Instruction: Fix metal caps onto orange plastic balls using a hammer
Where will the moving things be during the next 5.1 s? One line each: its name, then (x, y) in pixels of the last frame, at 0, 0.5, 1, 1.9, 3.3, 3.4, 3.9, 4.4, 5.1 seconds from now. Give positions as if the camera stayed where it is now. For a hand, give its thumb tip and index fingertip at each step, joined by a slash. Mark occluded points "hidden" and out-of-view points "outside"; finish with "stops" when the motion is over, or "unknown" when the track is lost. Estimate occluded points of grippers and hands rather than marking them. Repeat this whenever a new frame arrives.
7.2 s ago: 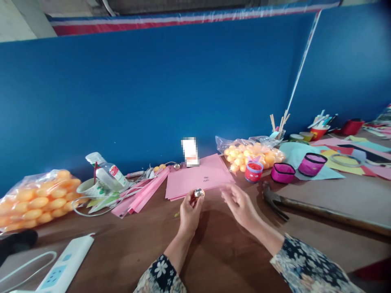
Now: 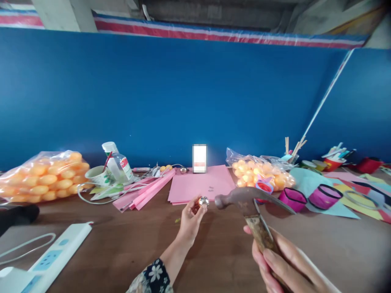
orange ball with metal caps: (203, 202) (214, 210) (215, 214) (215, 211) (213, 210) stops
claw hammer with wooden handle: (258, 225) (249, 246) (245, 241) (249, 239) (247, 238) stops
left hand: (206, 205)/(202, 195) (217, 219)/(214, 204) (218, 222)/(215, 206) (217, 219)/(213, 208) (216, 216)/(213, 207) (212, 213)/(212, 207) (211, 212)/(209, 202) (211, 213)/(211, 200) (211, 211)/(210, 199)
right hand: (266, 248)/(249, 230) (256, 277)/(249, 253) (254, 273)/(247, 249) (249, 259)/(245, 242) (250, 256)/(243, 246) (250, 257)/(245, 243) (250, 263)/(246, 244) (248, 258)/(242, 246) (247, 255)/(240, 248)

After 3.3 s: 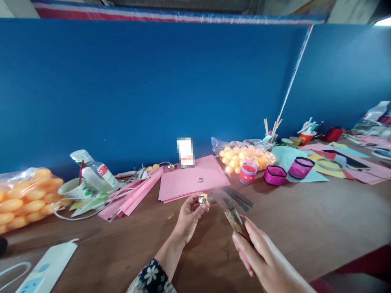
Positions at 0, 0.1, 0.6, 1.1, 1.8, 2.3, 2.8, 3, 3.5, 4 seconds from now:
left hand: (206, 205)/(203, 197) (202, 202)/(201, 198) (200, 202)/(198, 193) (201, 202)/(200, 191) (200, 201)/(199, 189) (200, 202)/(202, 195) (198, 201)/(202, 199) (197, 200)/(200, 196) stops

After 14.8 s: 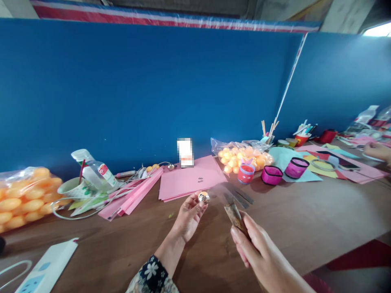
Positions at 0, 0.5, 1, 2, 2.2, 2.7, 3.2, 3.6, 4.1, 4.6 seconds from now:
orange ball with metal caps: (203, 198) (204, 197) (202, 197) (201, 197) (201, 197) (199, 194) (196, 192) (198, 193) (197, 195) (201, 195)
claw hammer with wooden handle: (234, 215) (236, 215) (245, 217) (299, 208) (296, 205) (285, 201) stops
left hand: (202, 203)/(199, 194) (203, 203)/(201, 195) (198, 198)/(200, 193) (199, 199)/(199, 195) (199, 199)/(199, 195) (198, 199)/(196, 189) (195, 196)/(194, 190) (197, 198)/(193, 188) (197, 197)/(193, 190) (201, 199)/(196, 189)
right hand: (236, 236)/(231, 225) (236, 234)/(234, 218) (247, 234)/(240, 218) (276, 206)/(271, 200) (276, 204)/(270, 196) (205, 200)/(200, 188) (200, 196)/(196, 186) (203, 194)/(200, 189) (201, 197)/(198, 190) (204, 192)/(200, 187)

